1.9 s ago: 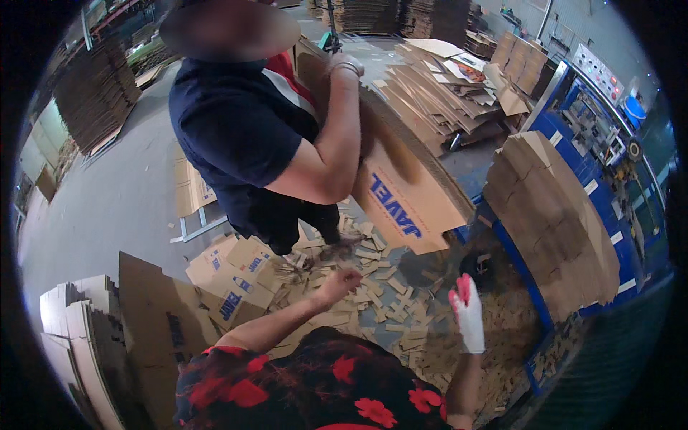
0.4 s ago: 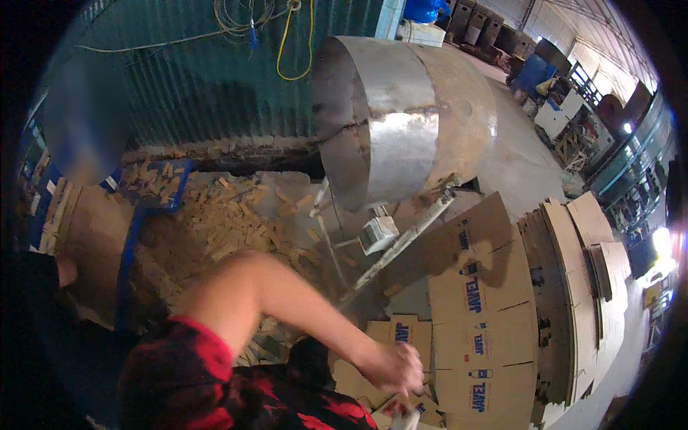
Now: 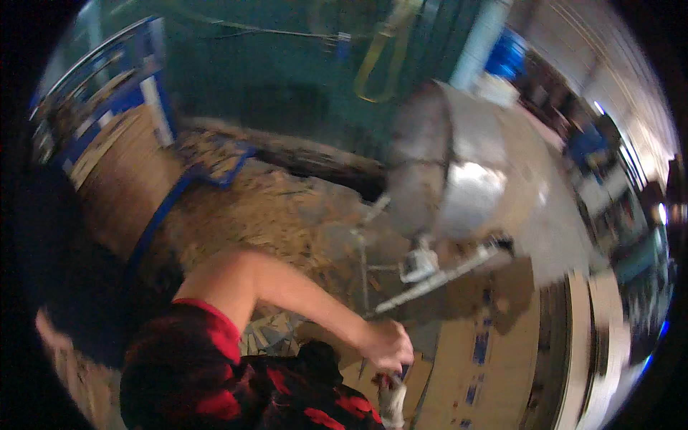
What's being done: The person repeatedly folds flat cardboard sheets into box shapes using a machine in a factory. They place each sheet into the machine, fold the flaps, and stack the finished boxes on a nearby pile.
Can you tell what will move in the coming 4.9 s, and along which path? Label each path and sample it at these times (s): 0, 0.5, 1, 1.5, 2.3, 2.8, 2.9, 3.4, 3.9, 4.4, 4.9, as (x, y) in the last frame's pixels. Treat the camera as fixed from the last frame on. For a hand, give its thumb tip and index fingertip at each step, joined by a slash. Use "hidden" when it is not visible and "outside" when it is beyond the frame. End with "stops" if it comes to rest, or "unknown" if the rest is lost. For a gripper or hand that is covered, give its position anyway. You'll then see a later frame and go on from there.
left hand: (395, 374)/(395, 361) outside (232, 422)/(236, 429) (181, 228)/(178, 233) (95, 239)/(97, 243) (63, 257)/(66, 262) (57, 256)/(60, 262) unknown
right hand: (383, 377)/(380, 378) outside/(222, 426) (186, 394)/(183, 390) (217, 219)/(213, 196) (111, 175)/(105, 164) (111, 174)/(105, 163) (112, 175)/(105, 164) (85, 200)/(80, 191) (90, 204)/(87, 198) (87, 203)/(86, 197) (83, 200)/(82, 193)

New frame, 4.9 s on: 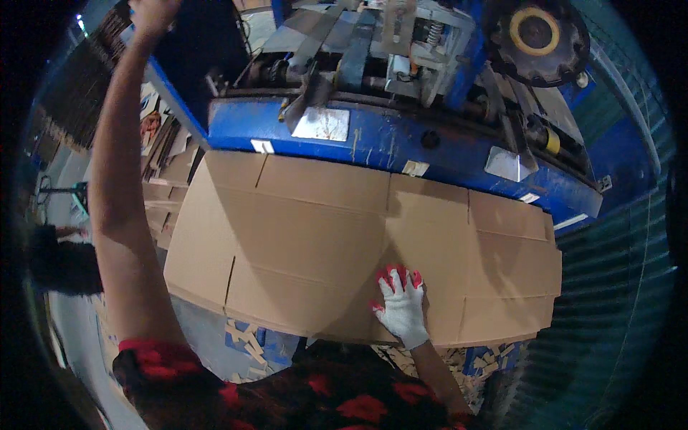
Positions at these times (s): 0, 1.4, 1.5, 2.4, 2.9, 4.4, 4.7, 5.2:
JAVEL printed cardboard sheet: (371, 253) (384, 244) (393, 251) (386, 247) (383, 248) hidden hidden hidden
JAVEL printed cardboard sheet: hidden hidden hidden (215, 234) (215, 234) (395, 248) (404, 255) (402, 269)
left hand: outside (154, 266)/(161, 259) (147, 269)/(153, 261) (306, 324)/(326, 306) (304, 326)/(323, 304) (166, 248)/(153, 247) stops
right hand: (373, 305)/(384, 278) (509, 318)/(523, 318) (518, 326)/(536, 322) (473, 344)/(469, 330) (478, 343)/(472, 329) (504, 301)/(522, 284) (510, 337)/(537, 339) (531, 358)/(539, 347)

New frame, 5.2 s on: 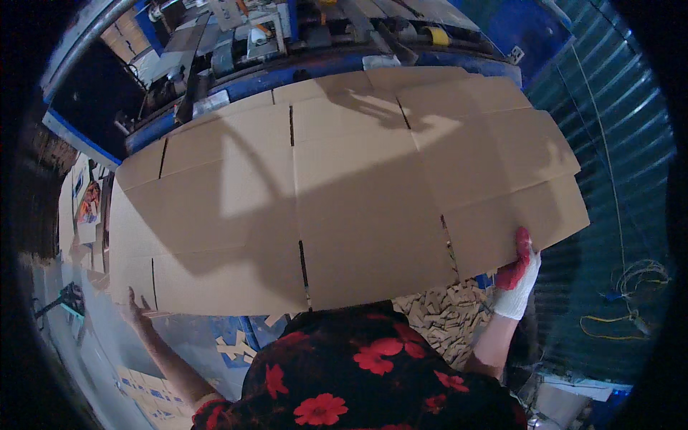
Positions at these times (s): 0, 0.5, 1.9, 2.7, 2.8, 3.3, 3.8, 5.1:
JAVEL printed cardboard sheet: (323, 193) (280, 200) (304, 190) (289, 192) (286, 195) (284, 187) (296, 90) hidden
JAVEL printed cardboard sheet: hidden hidden (143, 239) (143, 239) (143, 239) (143, 239) (143, 239) (320, 206)
left hand: (127, 288)/(119, 290) (151, 304)/(140, 294) (177, 202)/(175, 202) (199, 206)/(187, 189) (226, 244)/(211, 215) (245, 272)/(242, 240) (228, 168)/(230, 139) (116, 296)/(104, 298)
right hand: (523, 234)/(527, 221) (489, 236)/(497, 212) (432, 148)/(433, 136) (427, 150)/(428, 131) (425, 193)/(424, 165) (408, 240)/(399, 214) (372, 138)/(367, 115) (522, 244)/(526, 232)

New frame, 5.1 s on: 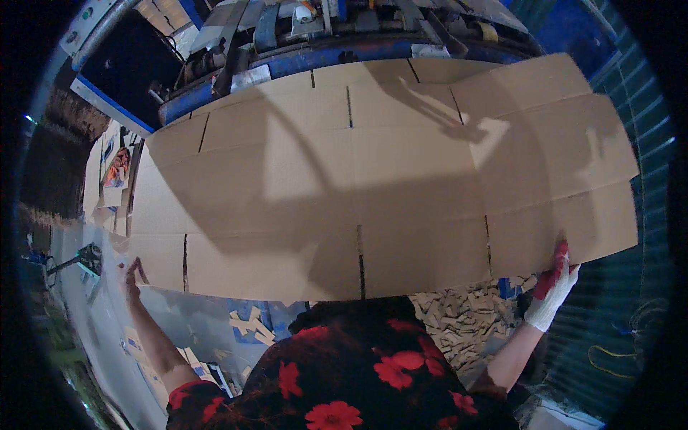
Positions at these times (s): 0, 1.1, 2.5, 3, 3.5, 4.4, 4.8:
JAVEL printed cardboard sheet: (355, 183) (343, 168) hidden hidden hidden hidden hidden
JAVEL printed cardboard sheet: hidden (167, 207) (263, 180) (230, 183) (208, 166) (355, 187) (320, 178)
left hand: (131, 258)/(118, 260) (285, 255)/(293, 226) (150, 254)/(141, 260) (110, 242)/(107, 238) (62, 236)/(63, 226) (148, 297)/(151, 288) (184, 291)/(178, 277)
right hand: (562, 248)/(566, 236) (481, 232)/(464, 211) (482, 253)/(474, 221) (571, 207)/(565, 180) unknown

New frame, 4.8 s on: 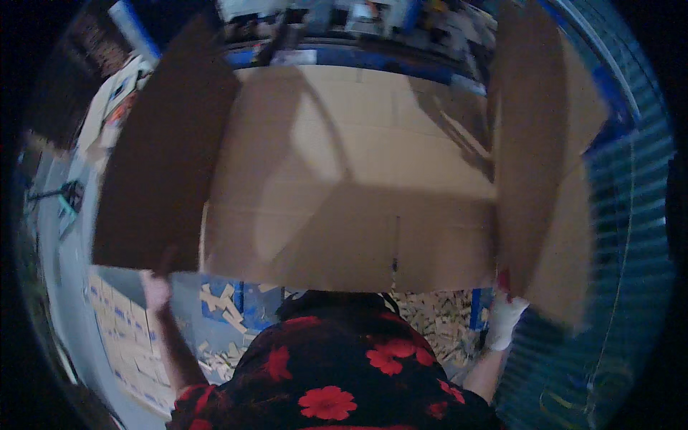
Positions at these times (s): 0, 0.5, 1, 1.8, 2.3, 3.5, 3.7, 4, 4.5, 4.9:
JAVEL printed cardboard sheet: (355, 183) (342, 177) (374, 176) (352, 171) (343, 189) (385, 63) (378, 32) hidden hidden hidden
JAVEL printed cardboard sheet: hidden (170, 160) (170, 160) (170, 160) (170, 160) (170, 160) (170, 160) (170, 160) (359, 183) (374, 181)
left hand: (168, 258)/(164, 241) (256, 269)/(276, 238) (224, 168)/(216, 152) (230, 152)/(232, 148) (241, 149)/(234, 143) (289, 121)/(302, 91) (310, 78)/(316, 53) (176, 145)/(163, 145) (118, 205)/(122, 204) (117, 199)/(117, 200)
right hand: (500, 282)/(514, 264) (463, 283)/(453, 261) (499, 191)/(508, 173) (485, 179)/(488, 173) (481, 178)/(488, 164) (449, 153)/(445, 127) (450, 106)/(448, 82) (496, 179)/(505, 155) (526, 277)/(542, 279) (540, 283)/(537, 272)

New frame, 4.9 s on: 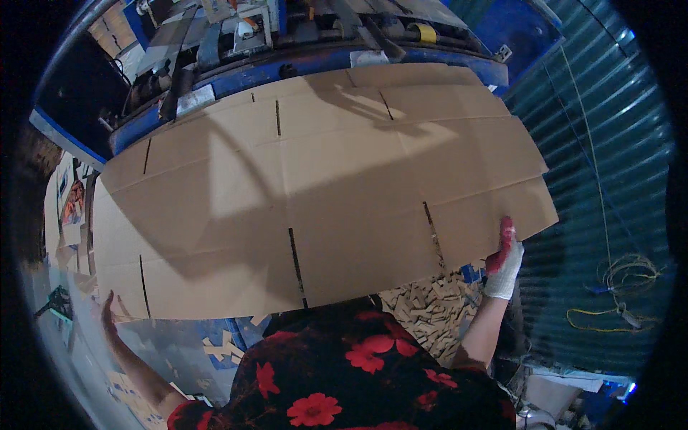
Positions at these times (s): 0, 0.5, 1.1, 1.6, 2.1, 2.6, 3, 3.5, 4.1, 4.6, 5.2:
JAVEL printed cardboard sheet: (306, 188) (293, 196) (284, 198) (275, 205) (290, 196) (293, 199) (284, 205) (285, 192) (280, 144) (264, 60) hidden
JAVEL printed cardboard sheet: hidden hidden (124, 247) (124, 247) (124, 247) (124, 247) (124, 247) (124, 247) (124, 247) (124, 247) (291, 203)
left hand: (95, 293)/(96, 294) (109, 303)/(112, 293) (249, 315)/(249, 278) (221, 269)/(213, 235) (158, 213)/(156, 212) (170, 213)/(169, 213) (198, 239)/(182, 218) (245, 308)/(225, 269) (240, 254)/(228, 218) (228, 126)/(223, 103) (122, 306)/(116, 310)
right hand: (509, 223)/(503, 213) (543, 194)/(544, 181) (431, 259)/(406, 231) (437, 211)/(425, 187) (437, 142)/(432, 147) (426, 145)/(430, 145) (415, 232)/(407, 195) (406, 265)/(393, 238) (403, 207)/(386, 182) (363, 83)/(357, 65) (473, 215)/(494, 191)

